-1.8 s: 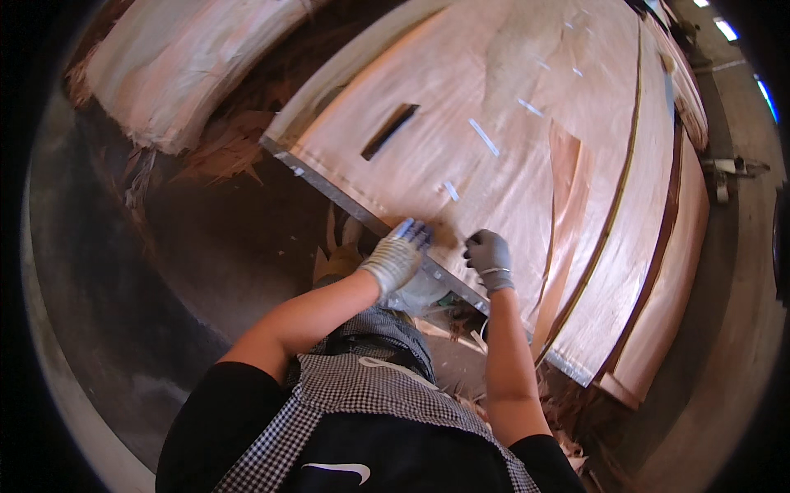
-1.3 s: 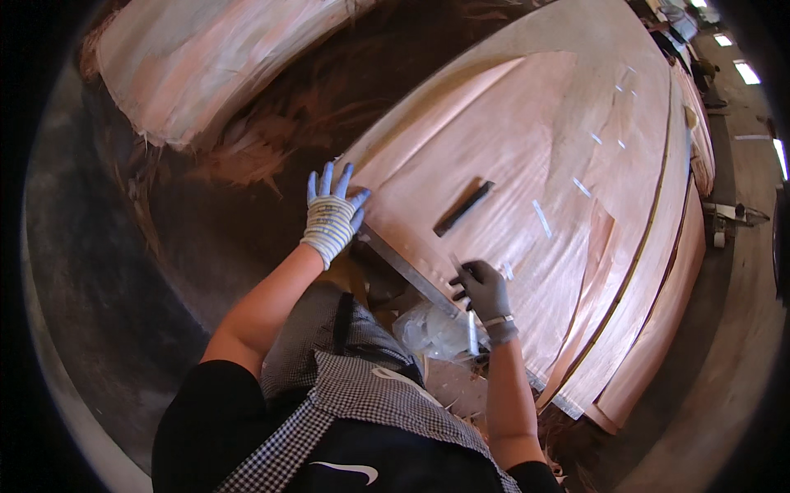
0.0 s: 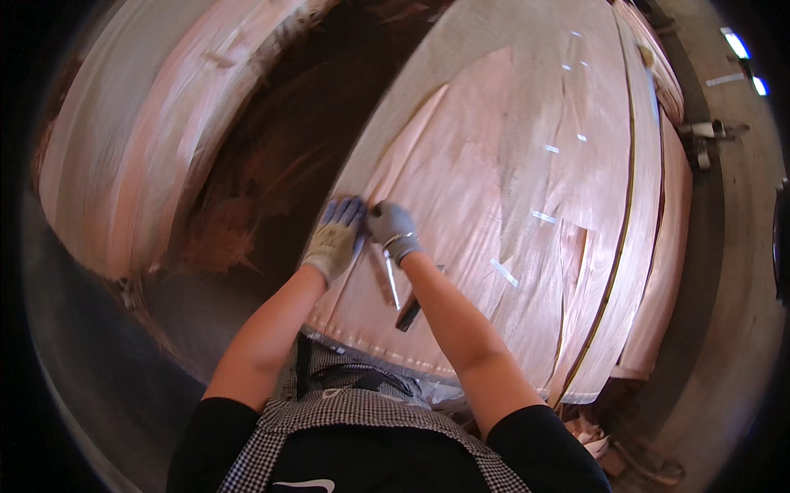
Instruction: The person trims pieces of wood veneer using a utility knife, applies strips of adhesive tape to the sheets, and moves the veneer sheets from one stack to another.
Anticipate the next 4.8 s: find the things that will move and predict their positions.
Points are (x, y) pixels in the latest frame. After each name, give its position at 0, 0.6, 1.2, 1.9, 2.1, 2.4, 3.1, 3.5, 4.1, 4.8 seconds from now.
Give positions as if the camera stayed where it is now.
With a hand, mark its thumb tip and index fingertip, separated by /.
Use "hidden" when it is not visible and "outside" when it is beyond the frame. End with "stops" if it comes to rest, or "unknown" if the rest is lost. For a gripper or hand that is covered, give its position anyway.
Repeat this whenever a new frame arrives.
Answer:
black utility knife: (413, 307) (413, 307) (413, 307) (432, 278) (419, 235) (435, 131) (500, 65) (486, 64) (438, 166) (367, 143)
strip of white tape: (390, 276) (503, 201) (546, 266) hidden hidden hidden (501, 46) (496, 47) (462, 133) (417, 114)
left hand: (360, 233)/(362, 204) (472, 167)/(484, 143) (339, 162)/(352, 146) (231, 173)/(245, 161) (284, 135)/(301, 128) (317, 81)/(333, 78) (492, 48)/(512, 50) (486, 47)/(501, 57) (473, 94)/(491, 106) (408, 108)/(429, 128)
right hand: (372, 211)/(379, 215) (494, 158)/(495, 166) (533, 261)/(539, 257) (426, 275)/(442, 268) (420, 234)/(425, 232) (424, 135)/(425, 134) (497, 63)/(492, 65) (486, 67)/(480, 71) (448, 153)/(440, 154) (368, 136)/(361, 154)

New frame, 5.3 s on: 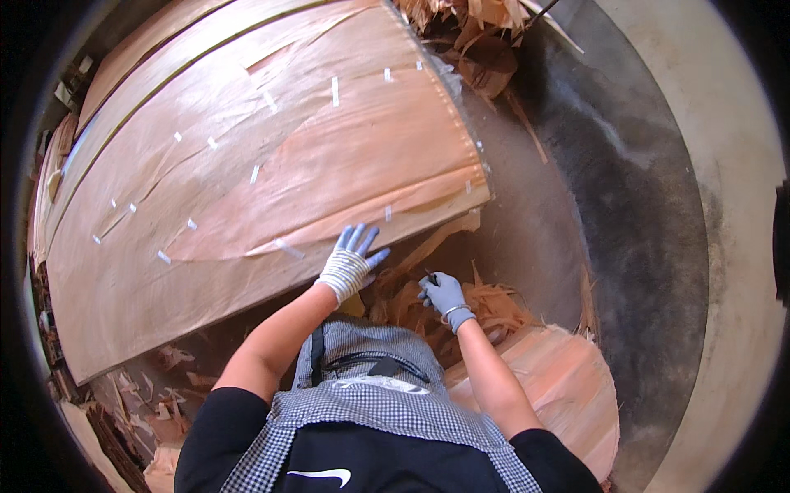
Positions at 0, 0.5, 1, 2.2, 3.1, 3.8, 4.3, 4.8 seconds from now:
black utility knife: (432, 280) (454, 245) (455, 225) (567, 177) hidden hidden outside outside
large taped veneer sheet: (228, 185) (228, 185) (204, 203) (221, 160) (228, 144) stops
narrow veneer edge trimming: (432, 244) hidden hidden (479, 213) hidden hidden hidden hidden
tapered veneer offcut: (302, 39) (302, 39) (302, 39) (302, 39) (302, 39) (313, 40) (303, 49) (302, 64)
left hand: (366, 274)/(382, 248) (380, 251)/(389, 229) (364, 235)/(367, 231) (289, 190)/(289, 176) (400, 87)/(404, 82) (339, 33)/(322, 33) (335, 37)/(329, 49) (342, 53)/(343, 60)
right hand: (422, 281)/(423, 287) (442, 246)/(442, 246) (452, 229)/(445, 226) (571, 182)/(572, 180) (581, 154)/(582, 154) (524, 54)/(526, 57) outside outside

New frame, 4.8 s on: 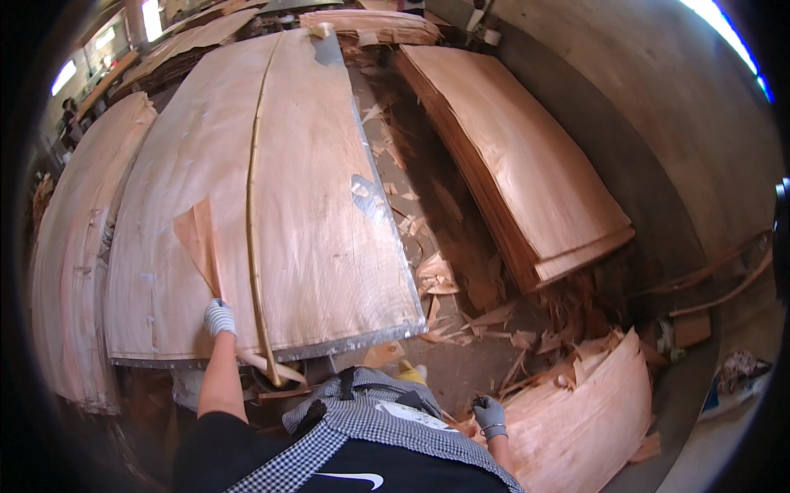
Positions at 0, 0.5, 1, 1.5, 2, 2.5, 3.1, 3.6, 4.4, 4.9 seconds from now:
black utility knife: (479, 403) (500, 296) (432, 306) (353, 311) (276, 312) (256, 291) (140, 312) (71, 360) hidden hidden
tapered veneer offcut: (206, 259) (288, 255) (316, 326) outside hidden hidden hidden hidden hidden hidden
long bamboo pole: (252, 173) (252, 173) (252, 173) (252, 173) (251, 185) (250, 183) (161, 219) (72, 312) hidden hidden
left hand: (221, 302)/(220, 303) (329, 290)/(325, 278) (290, 383)/(279, 373) outside outside outside outside outside unknown
right hand: (475, 404)/(477, 401) (496, 299)/(497, 296) (431, 311)/(426, 308) (370, 347)/(366, 343) (280, 318)/(267, 311) (251, 298)/(257, 296) (132, 314)/(135, 312) (70, 364)/(72, 365) unknown

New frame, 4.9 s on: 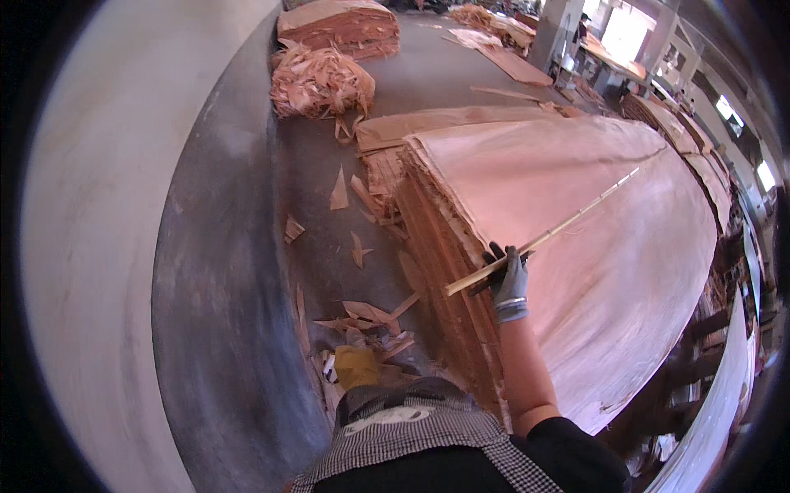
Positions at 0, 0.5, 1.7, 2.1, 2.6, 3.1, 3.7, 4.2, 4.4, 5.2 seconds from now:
black utility knife: (523, 258) (514, 242) (436, 161) (433, 126) (410, 122) (396, 120) (365, 154) (368, 141) (377, 130) (400, 109)
long bamboo pole: (570, 221) (578, 225) (553, 197) (529, 168) (619, 229) stops
long pink veneer sheet: (457, 121) (457, 121) (457, 121) (457, 121) (457, 121) (457, 121) (404, 131) (403, 121) (406, 110) (419, 83)
left hand: (306, 448)/(302, 450) (296, 207)/(297, 202) (319, 153)/(321, 156) (339, 140)/(342, 144) (327, 122)/(325, 127) (331, 105)/(331, 109) (326, 110)/(328, 112) (330, 111)/(331, 112) (329, 114)/(330, 115) (380, 93)/(385, 92)
right hand: (512, 248)/(508, 249) (503, 231)/(500, 232) (435, 157)/(430, 162) (429, 123)/(428, 128) (491, 174)/(490, 182) (392, 118)/(396, 123) (366, 150)/(366, 152) (373, 137)/(374, 138) (383, 126)/(384, 128) (403, 104)/(407, 107)

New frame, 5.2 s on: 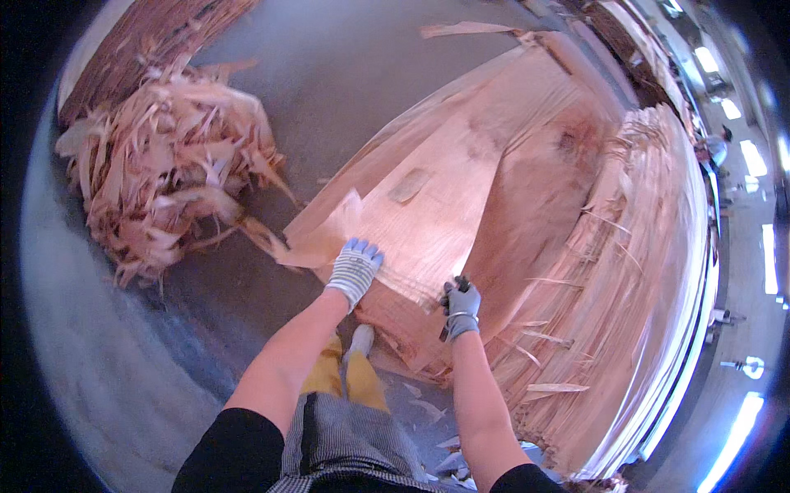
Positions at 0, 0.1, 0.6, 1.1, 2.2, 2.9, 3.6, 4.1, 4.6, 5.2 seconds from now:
black utility knife: (452, 308) (457, 302) (450, 331) (473, 317) (494, 401) hidden hidden hidden outside outside
long pink veneer sheet: (451, 185) (448, 180) (456, 166) (457, 165) (453, 227) (513, 298) (607, 441) (628, 443) (605, 443) (629, 443)
left hand: (374, 268)/(380, 252) (374, 273)/(376, 261) (375, 298)/(376, 295) (379, 288)/(374, 286) (360, 330)/(354, 323) outside unknown
right hand: (446, 283)/(453, 279) (451, 289)/(454, 289) (444, 299)/(446, 305) (470, 286)/(476, 288) (488, 396)/(488, 394) outside outside outside outside outside

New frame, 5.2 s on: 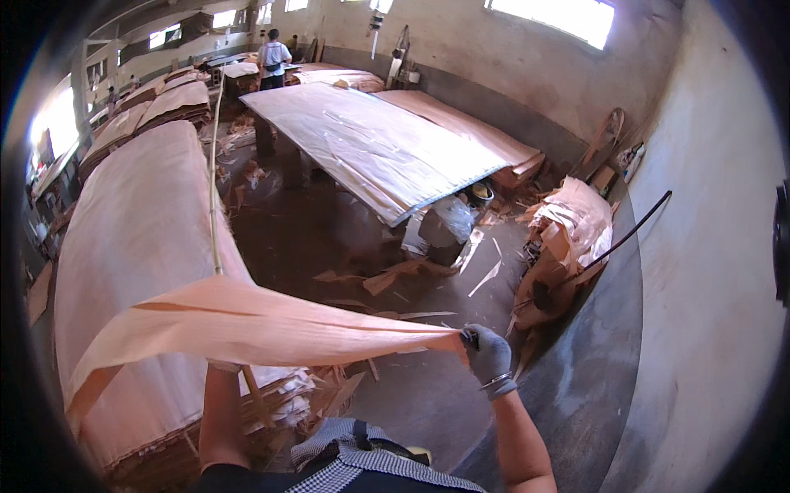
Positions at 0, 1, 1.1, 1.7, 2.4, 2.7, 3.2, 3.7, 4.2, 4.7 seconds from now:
black utility knife: (469, 338) (539, 177) (538, 174) (535, 137) hidden hidden hidden hidden hidden hidden
long pink veneer sheet: (241, 323) (479, 172) (479, 170) (514, 145) (497, 128) (495, 120) (480, 103) (446, 91) (412, 86) (373, 80)
right hand: (462, 336)/(464, 332) (539, 176)/(539, 174) (539, 174)/(539, 171) (535, 137)/(534, 133) (519, 147)/(518, 147) (510, 144)/(509, 145) (487, 137)/(486, 137) (468, 125)/(468, 125) (417, 96)/(416, 96) (369, 71)/(367, 69)

